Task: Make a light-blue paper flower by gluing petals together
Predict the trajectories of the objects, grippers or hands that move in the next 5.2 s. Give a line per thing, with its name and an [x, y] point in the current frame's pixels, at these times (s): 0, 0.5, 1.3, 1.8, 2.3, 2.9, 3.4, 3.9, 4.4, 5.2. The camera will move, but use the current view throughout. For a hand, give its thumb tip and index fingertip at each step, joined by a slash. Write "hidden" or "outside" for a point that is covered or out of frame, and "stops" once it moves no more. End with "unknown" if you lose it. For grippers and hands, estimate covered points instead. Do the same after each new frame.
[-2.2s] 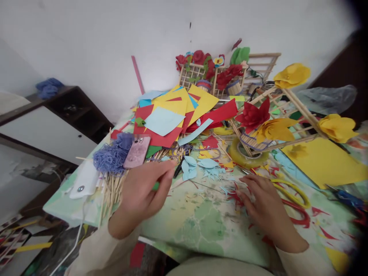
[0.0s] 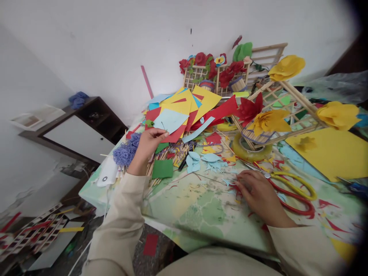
thin dark wire stem: [163, 127] [167, 136] [208, 175] [210, 175] [210, 174] [227, 180] [233, 177] [215, 183] [199, 172] [207, 161]
left hand: [169, 134]/[167, 134] [174, 135]/[170, 136] [208, 160]/[204, 160] [207, 161]/[202, 161] [205, 159]/[203, 160] [182, 139]/[181, 141] [180, 148]/[179, 148] [217, 161]/[216, 163] [203, 152]/[204, 151] [210, 155]/[210, 157]
right hand: [238, 182]/[235, 180] [234, 181]/[232, 175] [211, 184]/[214, 192] [215, 186]/[215, 191] [216, 187]/[214, 189] [229, 186]/[227, 189] [232, 188]/[235, 192] [229, 184]/[226, 186] [231, 169]/[229, 169] [233, 155]/[230, 156]

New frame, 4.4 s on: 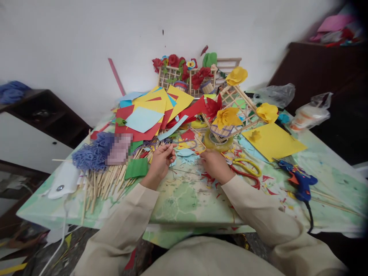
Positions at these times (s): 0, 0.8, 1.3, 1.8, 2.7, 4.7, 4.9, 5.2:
blue hot glue gun: [300, 179] [300, 179] [300, 179] [300, 179] [300, 179] [241, 167] [234, 170] [224, 175]
thin dark wire stem: [173, 165] [180, 154] [191, 159] [191, 163] [189, 164] [196, 169] stops
small light-blue paper strip: hidden [199, 151] [194, 158] [193, 160] [193, 166] hidden hidden hidden
left hand: [176, 145]/[177, 145] [182, 147]/[183, 150] [194, 156]/[191, 160] [195, 160]/[192, 165] [193, 159]/[190, 163] [199, 169]/[199, 167] stops
right hand: [202, 160]/[201, 161] [202, 146]/[200, 147] [192, 160]/[194, 163] [193, 160]/[193, 164] [193, 165]/[194, 169] [233, 171]/[229, 174] unknown

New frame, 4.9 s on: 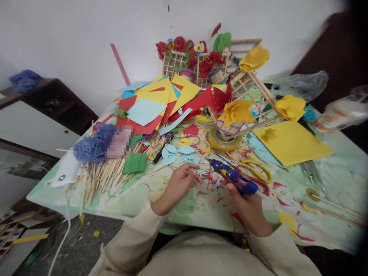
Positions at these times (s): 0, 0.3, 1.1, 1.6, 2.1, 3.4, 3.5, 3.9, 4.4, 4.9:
blue hot glue gun: [240, 176] [227, 178] [226, 178] [227, 179] [226, 181] [257, 172] stops
thin dark wire stem: [197, 171] [196, 170] [196, 171] [196, 173] [196, 172] [172, 149] [173, 148] [175, 150] [177, 150] [187, 154]
small light-blue paper strip: hidden hidden hidden hidden hidden [195, 164] [195, 164] [195, 164] [194, 156] [194, 154]
left hand: [199, 170]/[199, 168] [198, 170]/[198, 168] [197, 172]/[198, 170] [198, 172]/[199, 171] [198, 173]/[198, 171] [175, 147]/[172, 147] [175, 147]/[173, 147] [177, 148]/[175, 147] [180, 149]/[178, 149] [188, 156]/[190, 154]

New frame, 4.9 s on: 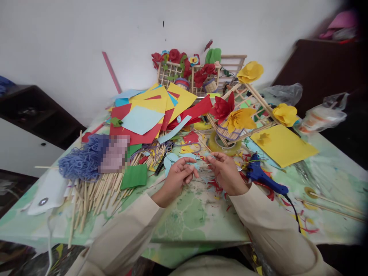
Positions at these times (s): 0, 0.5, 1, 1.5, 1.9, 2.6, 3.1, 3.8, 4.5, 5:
left hand: [196, 165]/[196, 162] [198, 167]/[199, 159] [200, 169]/[201, 162] [200, 169]/[201, 159] [200, 169]/[201, 159] [198, 170]/[201, 161] [195, 174]/[203, 163] stops
right hand: [207, 157]/[210, 157] [205, 160]/[207, 159] [204, 161]/[205, 160] [204, 163]/[205, 162] [204, 163]/[204, 162] [204, 162]/[204, 166] stops

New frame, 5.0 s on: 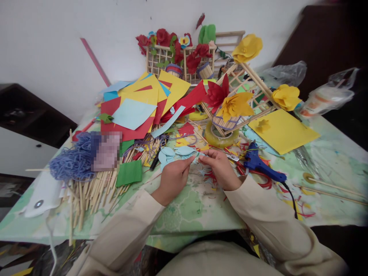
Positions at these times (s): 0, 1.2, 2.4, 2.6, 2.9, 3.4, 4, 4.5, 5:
thin dark wire stem: [194, 159] [194, 160] [198, 157] [199, 157] [199, 159] [198, 160] [199, 166] [195, 179] [197, 177]
small light-blue paper strip: [196, 159] [197, 159] [200, 156] [201, 156] [201, 157] [200, 157] [202, 157] [204, 156] [206, 156]
left hand: [188, 165]/[195, 157] [191, 163]/[194, 160] [196, 161]/[200, 153] [198, 161]/[201, 154] [201, 157]/[201, 155] [197, 156]/[200, 159] [202, 154]/[202, 157] [206, 155]/[204, 157] [208, 154]/[205, 156]
right hand: [198, 156]/[200, 159] [198, 156]/[198, 157] [200, 155]/[201, 156] [201, 153]/[200, 155] [203, 154]/[200, 154] [202, 154]/[198, 155] [204, 153]/[201, 156] [206, 152]/[203, 156] [207, 151]/[205, 156]

